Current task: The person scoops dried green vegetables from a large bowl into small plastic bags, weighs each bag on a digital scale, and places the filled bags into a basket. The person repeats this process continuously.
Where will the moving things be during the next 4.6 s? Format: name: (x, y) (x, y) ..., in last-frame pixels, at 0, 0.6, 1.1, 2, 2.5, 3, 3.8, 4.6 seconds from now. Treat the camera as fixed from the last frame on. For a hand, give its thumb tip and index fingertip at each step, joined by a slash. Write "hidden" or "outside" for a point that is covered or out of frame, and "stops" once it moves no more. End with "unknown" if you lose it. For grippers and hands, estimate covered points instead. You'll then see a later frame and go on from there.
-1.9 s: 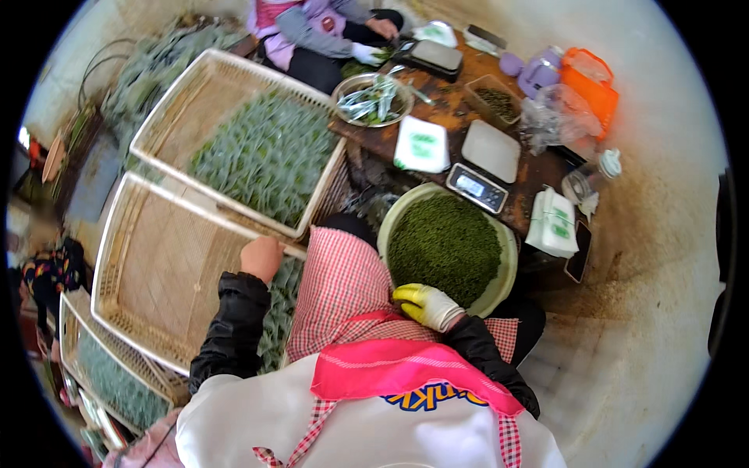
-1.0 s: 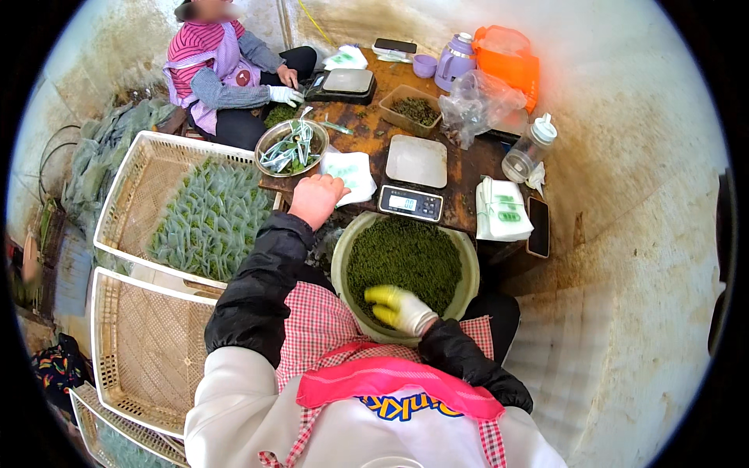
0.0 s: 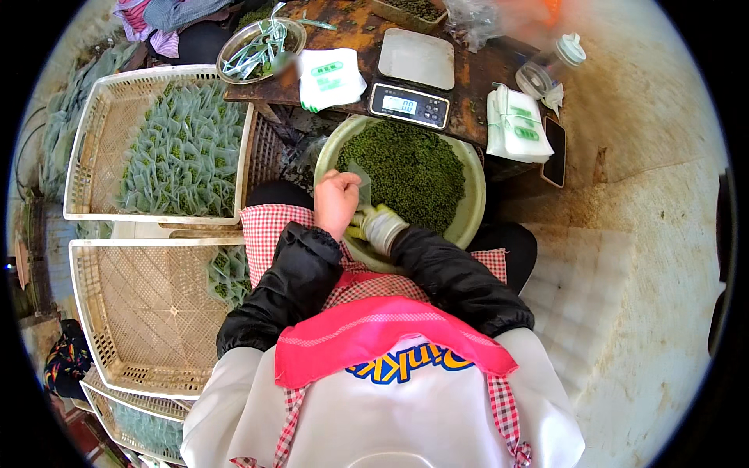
small clear plastic bag: (358, 185) (369, 213) (375, 207) (387, 211) (393, 213) (392, 212) (409, 63) (410, 63)
left hand: (349, 185)/(354, 180) (363, 203)/(372, 196) (371, 193)/(374, 195) (377, 198)/(383, 193) (382, 196)/(384, 189) (386, 195)/(395, 196) (412, 68)/(408, 64) (384, 120)/(381, 110)
right hand: (369, 234)/(356, 226) (381, 242)/(369, 237) (401, 213)/(401, 192) (406, 191)/(401, 153) (394, 207)/(396, 172) (414, 222)/(391, 203) (439, 165)/(433, 154) (435, 184)/(429, 172)

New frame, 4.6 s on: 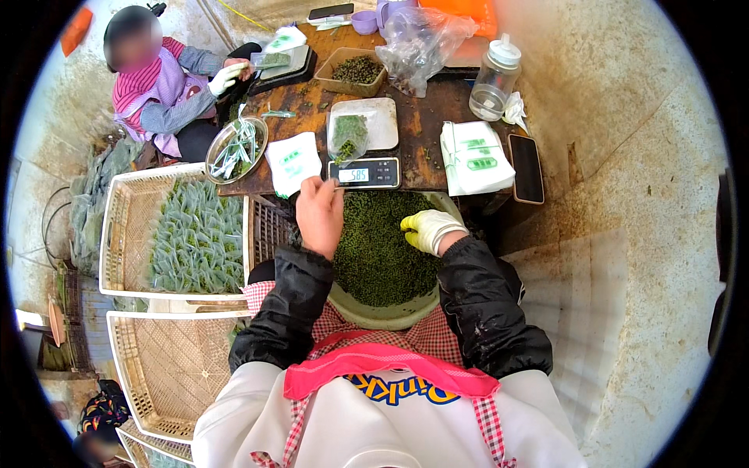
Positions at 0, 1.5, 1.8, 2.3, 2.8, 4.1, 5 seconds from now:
left hand: (341, 194)/(335, 186) (371, 230)/(367, 211) (347, 181)/(345, 165) (338, 161)/(336, 157) (356, 206)/(354, 201) (344, 186)/(340, 179) (224, 142)/(222, 137)
right hand: (410, 238)/(404, 227) (371, 229)/(368, 226) (378, 228)/(384, 221) (379, 237)/(383, 228) (378, 213)/(377, 184) (405, 202)/(404, 195) (396, 216)/(396, 209)

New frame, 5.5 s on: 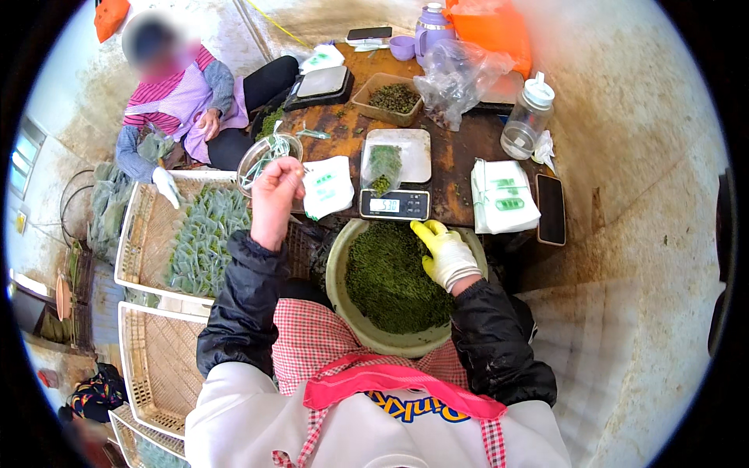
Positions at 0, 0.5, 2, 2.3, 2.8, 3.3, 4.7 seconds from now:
small clear plastic bag: (384, 166) (384, 166) (316, 292) (229, 323) (276, 374) hidden hidden
left hand: (301, 173)/(303, 171) (311, 212)/(317, 203) (315, 306)/(312, 291) (226, 329)/(224, 326) (268, 378)/(268, 380) (323, 225)/(312, 221) (336, 253)/(316, 248)
right hand: (419, 247)/(411, 226) (405, 270)/(398, 262) (346, 289)/(339, 279) (312, 307)/(295, 295) (397, 314)/(389, 310) (397, 321)/(393, 317) (332, 230)/(327, 226)

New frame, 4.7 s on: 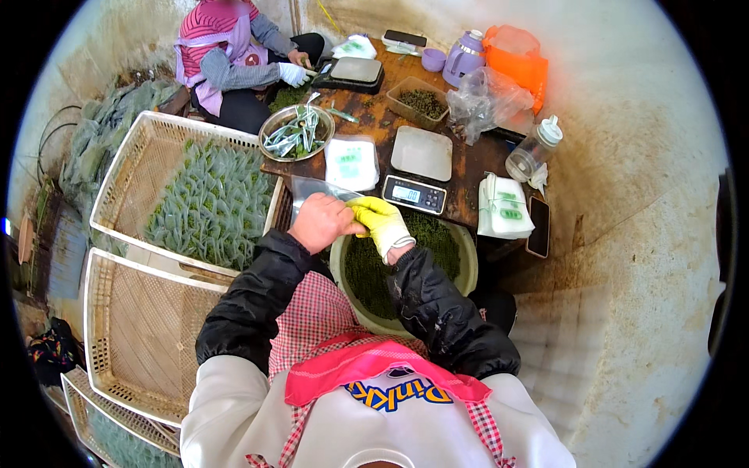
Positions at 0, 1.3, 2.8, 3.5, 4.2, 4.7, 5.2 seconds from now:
small clear plastic bag: (321, 194) (350, 227) (377, 275) (389, 277) stops
left hand: (358, 228)/(340, 219) (368, 258)/(372, 253) (369, 263)/(371, 261) (378, 271)/(380, 262) (374, 264)/(376, 259) (377, 267)/(378, 262) (381, 268)/(384, 264)
right hand: (355, 206)/(350, 201) (377, 250)/(372, 232) (400, 320)/(384, 308) (414, 249)/(395, 240) (403, 286)/(397, 271) (392, 310)/(390, 305) (399, 283)/(389, 264)

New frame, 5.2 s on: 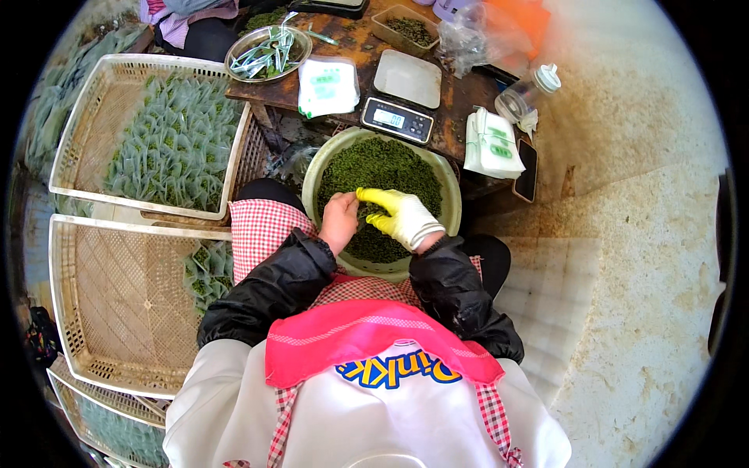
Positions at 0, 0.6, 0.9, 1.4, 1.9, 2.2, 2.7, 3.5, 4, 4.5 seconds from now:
small clear plastic bag: (366, 214) (367, 215) (374, 218) (375, 217) (379, 148) (403, 75) stops
left hand: (356, 201)/(359, 197) (356, 201)/(360, 197) (368, 209)/(373, 204) (368, 204)/(375, 203) (379, 126)/(389, 129) (402, 73)/(411, 67) (377, 62)/(396, 31) (360, 103)/(377, 68) (350, 102)/(365, 70) (356, 142)/(354, 136)
right hand: (378, 217)/(367, 195) (378, 215)/(375, 196) (365, 207)/(373, 173) (390, 236)/(371, 207) (431, 187)/(428, 175) (410, 192)/(404, 182) (400, 214)/(394, 203) stops

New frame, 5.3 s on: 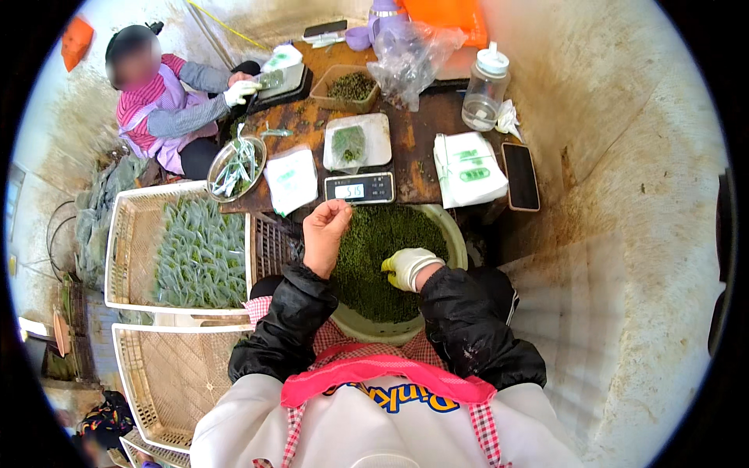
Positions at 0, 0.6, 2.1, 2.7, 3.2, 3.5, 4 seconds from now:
small clear plastic bag: (348, 147) (348, 147) (348, 147) (348, 147) (348, 147) (345, 149) (344, 251)
left hand: (348, 208)/(349, 208) (351, 227)/(349, 223) (347, 172)/(347, 169) (339, 183)/(344, 179) (319, 198)/(329, 185) (333, 177)/(340, 169) (331, 261)/(337, 250)
right hand: (398, 278)/(385, 269) (393, 281)/(383, 272) (390, 274)/(384, 264) (402, 278)/(379, 268) (404, 278)/(383, 269) (397, 263)/(381, 250) (367, 244)/(344, 230)

